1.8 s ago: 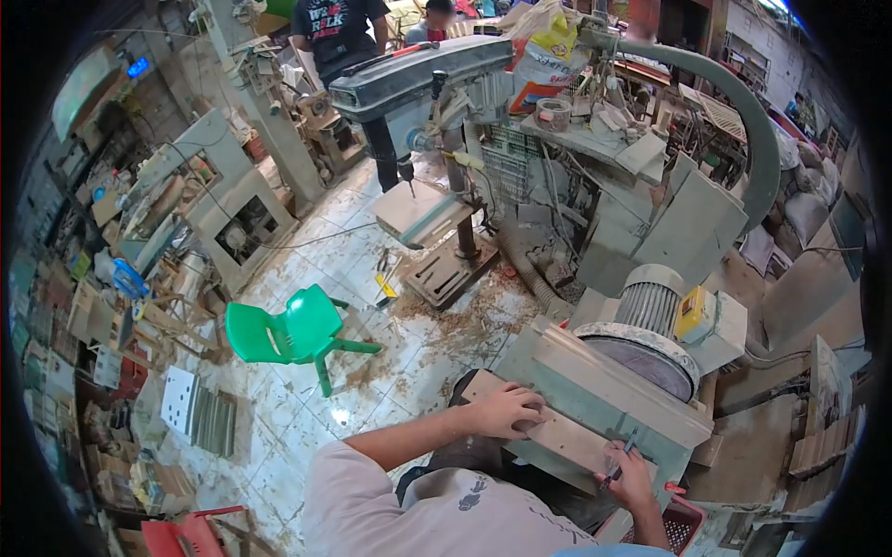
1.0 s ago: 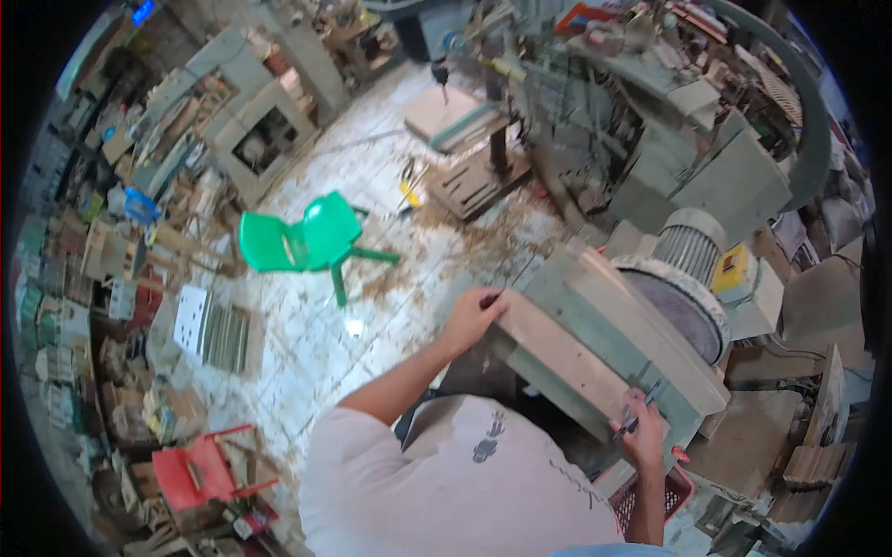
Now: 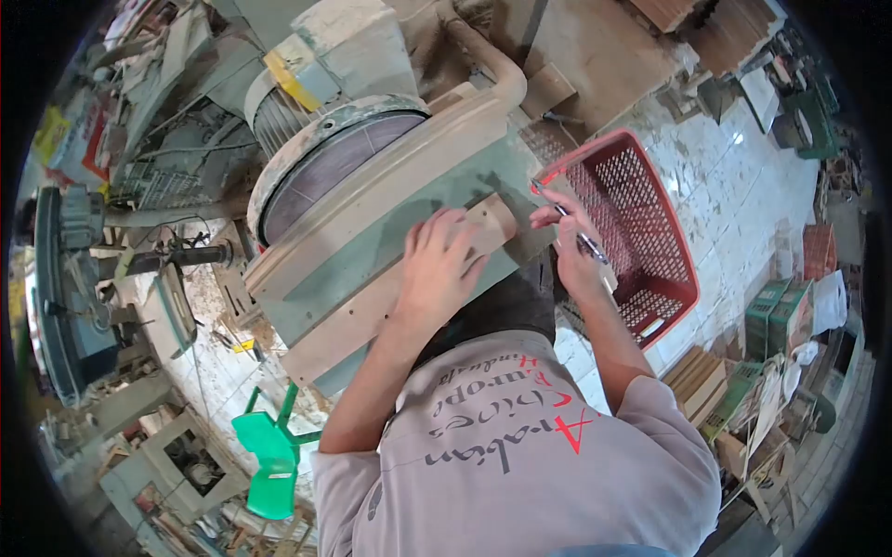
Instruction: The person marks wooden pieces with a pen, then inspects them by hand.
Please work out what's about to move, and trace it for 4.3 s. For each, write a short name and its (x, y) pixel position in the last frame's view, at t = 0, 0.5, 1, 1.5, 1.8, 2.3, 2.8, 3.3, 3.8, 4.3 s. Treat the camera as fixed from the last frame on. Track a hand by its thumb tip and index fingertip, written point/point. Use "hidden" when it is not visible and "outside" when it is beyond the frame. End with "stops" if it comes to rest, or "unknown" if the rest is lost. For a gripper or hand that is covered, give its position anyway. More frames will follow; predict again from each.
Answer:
pen: (576, 231) (583, 220) (571, 215) (548, 183) (543, 184) (536, 179) (543, 181) (544, 184) (547, 188) (560, 204)
wooden template with rounded end: (387, 299) (405, 286) (406, 282) (407, 273) stops
left hand: (474, 259)/(474, 228) (499, 251)/(498, 221) (495, 249)/(497, 222) (494, 255)/(498, 220) (494, 266)/(499, 227) (497, 263)/(501, 226) unknown
right hand: (555, 218)/(541, 196) (577, 200)/(551, 199) (559, 197)/(542, 188) (508, 192)/(509, 188) (503, 194)/(507, 188) (497, 192)/(501, 187) (502, 190)/(506, 188) (505, 189)/(509, 190) (509, 191)/(512, 195) (523, 203)/(525, 208)

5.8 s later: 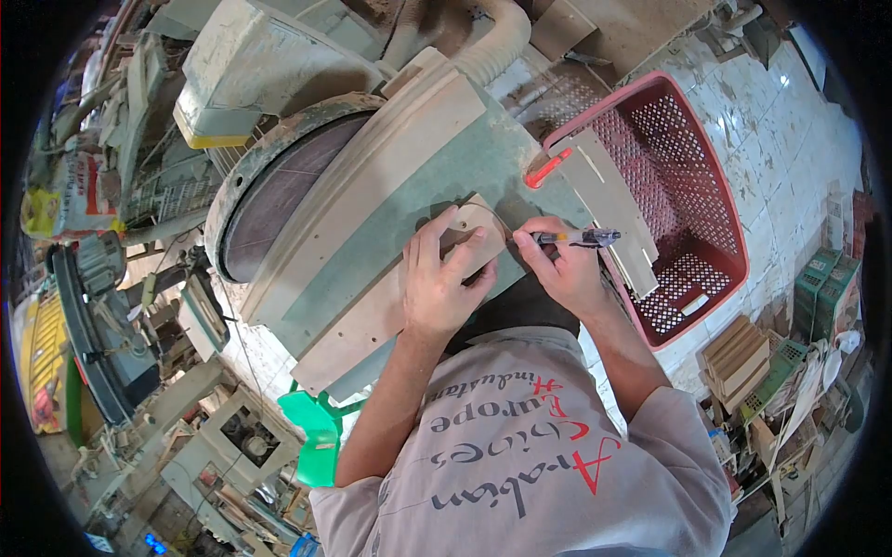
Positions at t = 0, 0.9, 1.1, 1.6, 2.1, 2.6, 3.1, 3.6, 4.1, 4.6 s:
pen: (569, 238) (558, 205) (565, 205) (553, 197) (524, 165) (585, 277) (431, 355) (406, 318) (436, 312) (498, 297)
wooden template with rounded end: (386, 304) (385, 306) (385, 306) (387, 305) (390, 304) (405, 285) (369, 273) (324, 304) (367, 284) (393, 273)
square-ended wooden slat: hidden hidden hidden hidden hidden (466, 204) (387, 318) (374, 321) (395, 136) (331, 318)
left hand: (482, 262)/(481, 232) (483, 262)/(480, 234) (483, 262)/(480, 234) (483, 262)/(479, 233) (483, 261)/(476, 232) (431, 323)/(409, 283) (341, 362)/(315, 338) (303, 396)/(277, 381) (347, 374)/(326, 354) (282, 380)/(288, 346)
right hand: (516, 243)/(522, 232) (510, 220)/(523, 219) (512, 217)/(523, 218) (506, 216)/(518, 213) (476, 191)/(486, 186) (551, 238)/(539, 221) (412, 362)/(396, 347) (413, 339)/(379, 306) (588, 237)/(568, 168) (474, 316)/(429, 273)

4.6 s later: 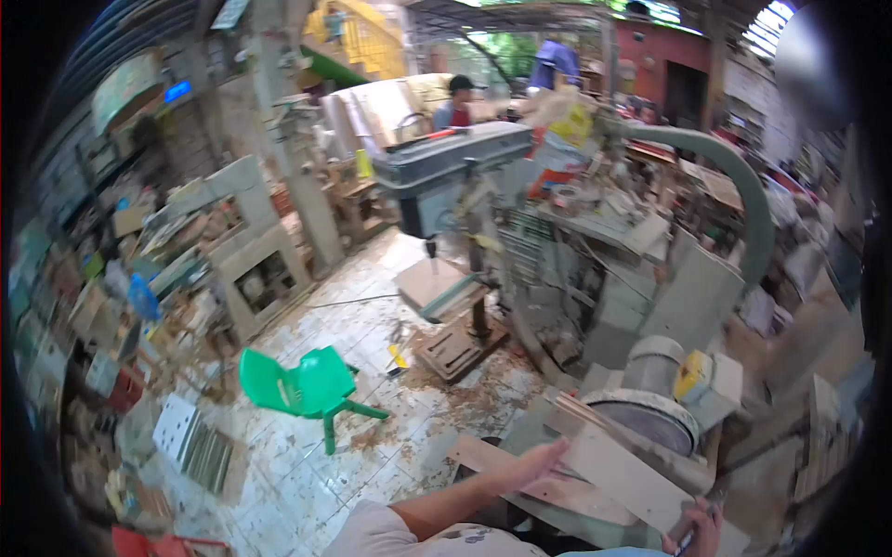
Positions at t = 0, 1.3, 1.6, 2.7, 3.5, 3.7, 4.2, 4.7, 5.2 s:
pen: (693, 533) outside hidden hidden (703, 545) (700, 540) (696, 539) (707, 533) (720, 526)
square-ended wooden slat: (625, 458) (625, 458) (625, 458) (625, 458) (624, 459) (626, 457) (612, 472) (602, 476) (629, 494)
left hand: (564, 452)/(581, 451) (788, 497)/(791, 488) unknown

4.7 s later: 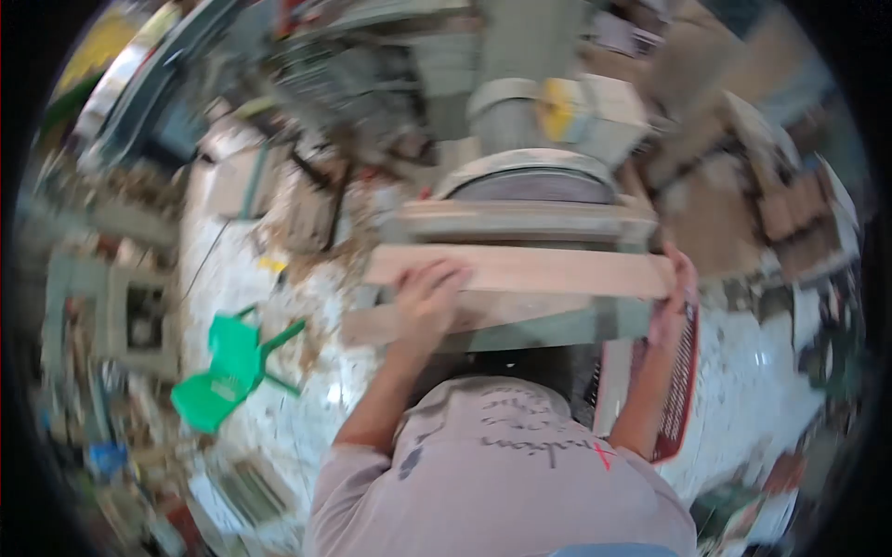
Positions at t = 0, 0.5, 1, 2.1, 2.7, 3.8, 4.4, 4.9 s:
pen: (685, 299) (700, 296) (698, 302) (712, 339) (657, 328) (633, 324) (607, 312) (600, 305)
wooden template with rounded end: (474, 312) (474, 312) (474, 312) (351, 300) (457, 319) (495, 317) (488, 321) (485, 321)
square-ended wooden slat: (519, 270) (572, 282) (574, 294) (572, 323) (608, 298) (483, 303) hidden hidden
left hand: (454, 288)/(464, 270) (449, 284)/(443, 282) (461, 297)/(457, 293) (222, 333)/(238, 330) (306, 300)/(321, 303) (363, 330)/(363, 320) (387, 356)/(385, 310) (384, 354)/(391, 314)
right hand: (686, 268)/(675, 252) (690, 274)/(684, 264) (683, 276)/(680, 268) (699, 310)/(699, 300) (644, 302)/(643, 291) (619, 304)/(624, 294) (590, 331)/(596, 292) (595, 324)/(588, 293)

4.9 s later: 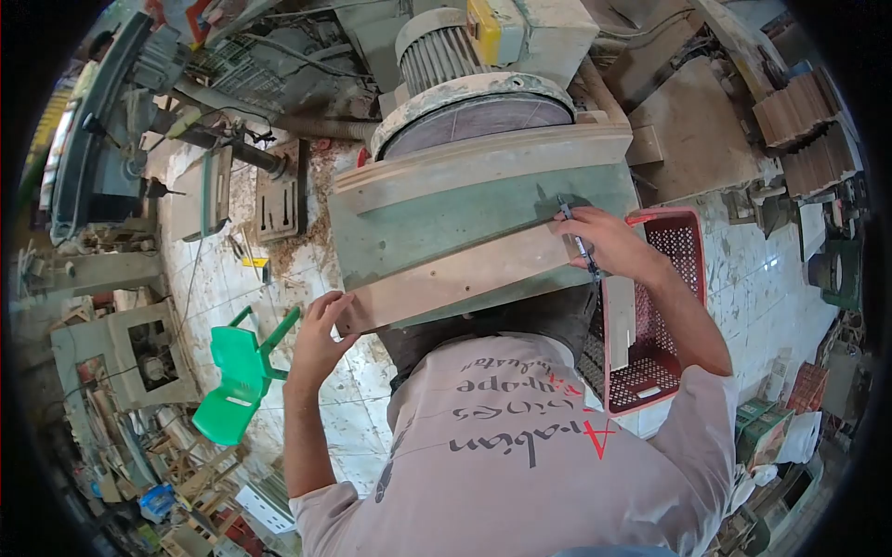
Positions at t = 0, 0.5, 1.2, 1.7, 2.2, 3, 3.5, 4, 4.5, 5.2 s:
pen: (580, 242) (591, 253) (625, 259) (624, 262) (595, 252) (618, 249) (675, 272) (666, 267) (643, 225) (637, 218)
wooden template with rounded end: (460, 276) (460, 276) (464, 276) (480, 271) (496, 270) (519, 266) (537, 264) (538, 259) (530, 255) (523, 255)
left hand: (355, 339)/(350, 297) (361, 330)/(356, 287) (342, 314)/(338, 300) (345, 313)/(337, 299) (389, 326)/(385, 292) (402, 327)/(393, 292) (586, 278)/(597, 247) stops
right hand: (578, 264)/(562, 231) (589, 275)/(573, 238) (611, 242)/(616, 233) (610, 245)/(618, 232) (595, 268)/(580, 238) (609, 258)/(607, 223) (680, 253)/(669, 234) (655, 241)/(651, 231) (618, 217)/(615, 223) (612, 213)/(612, 217)

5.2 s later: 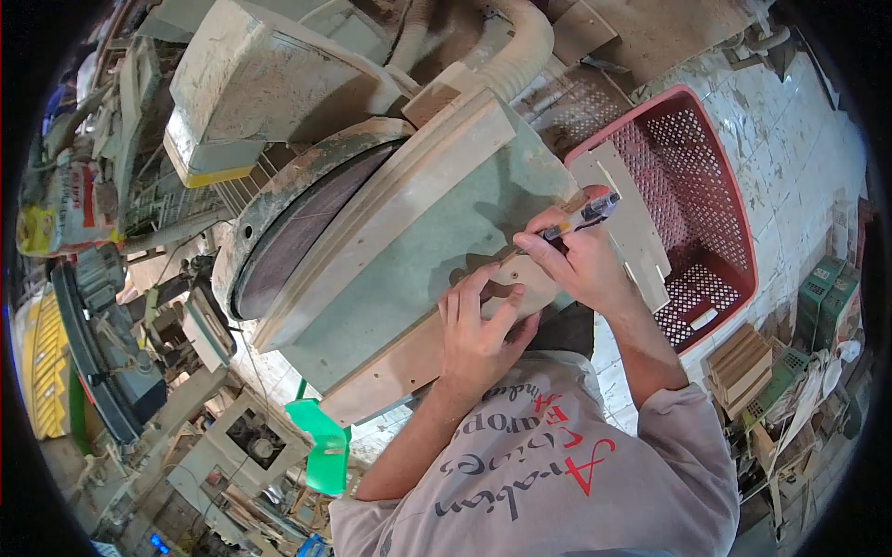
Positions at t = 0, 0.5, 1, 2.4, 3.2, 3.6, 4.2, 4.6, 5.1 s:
pen: (571, 223) (575, 220) (603, 238) (624, 286) (617, 284) (610, 292) (616, 289) (611, 294) (615, 301)
right hand: (521, 245)/(530, 238) (526, 238)/(538, 236) (553, 247)/(561, 249) (571, 289)/(579, 287) (567, 287)/(573, 283) (563, 297)/(569, 293) stops

